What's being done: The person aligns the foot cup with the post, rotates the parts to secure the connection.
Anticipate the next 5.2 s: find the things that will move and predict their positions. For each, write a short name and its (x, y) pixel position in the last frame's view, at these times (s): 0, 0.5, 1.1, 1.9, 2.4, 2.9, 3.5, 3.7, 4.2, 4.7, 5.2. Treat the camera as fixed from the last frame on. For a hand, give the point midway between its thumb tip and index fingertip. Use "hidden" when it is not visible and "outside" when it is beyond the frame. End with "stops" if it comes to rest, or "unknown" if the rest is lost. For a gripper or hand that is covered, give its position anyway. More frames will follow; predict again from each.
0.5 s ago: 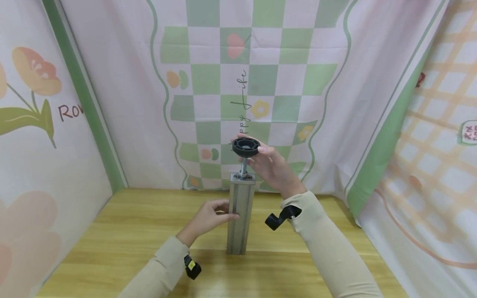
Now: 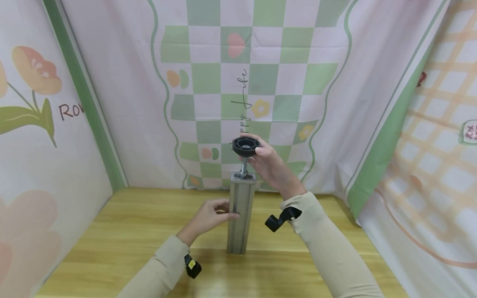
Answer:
right hand: (256, 142) (257, 144) (255, 138) (255, 140) (253, 144) (257, 146) (252, 137) (254, 136) (257, 140) (252, 141) (245, 141)

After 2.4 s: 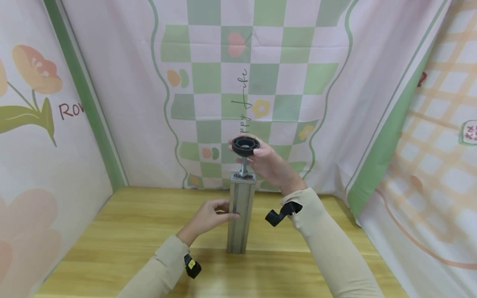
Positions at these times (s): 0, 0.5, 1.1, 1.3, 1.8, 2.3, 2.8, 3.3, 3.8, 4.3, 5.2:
right hand: (253, 144) (257, 146) (252, 137) (254, 136) (257, 140) (252, 141) (246, 141) (258, 128) (257, 134) (256, 140) (256, 146)

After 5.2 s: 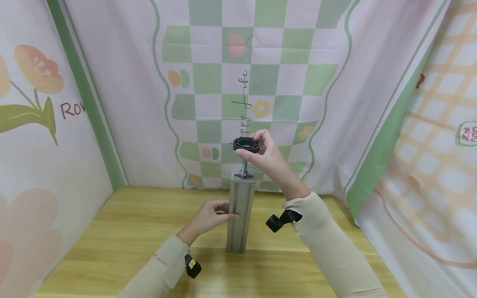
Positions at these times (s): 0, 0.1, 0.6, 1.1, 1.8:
right hand: (257, 146) (255, 145) (255, 135) (257, 139) (255, 143)

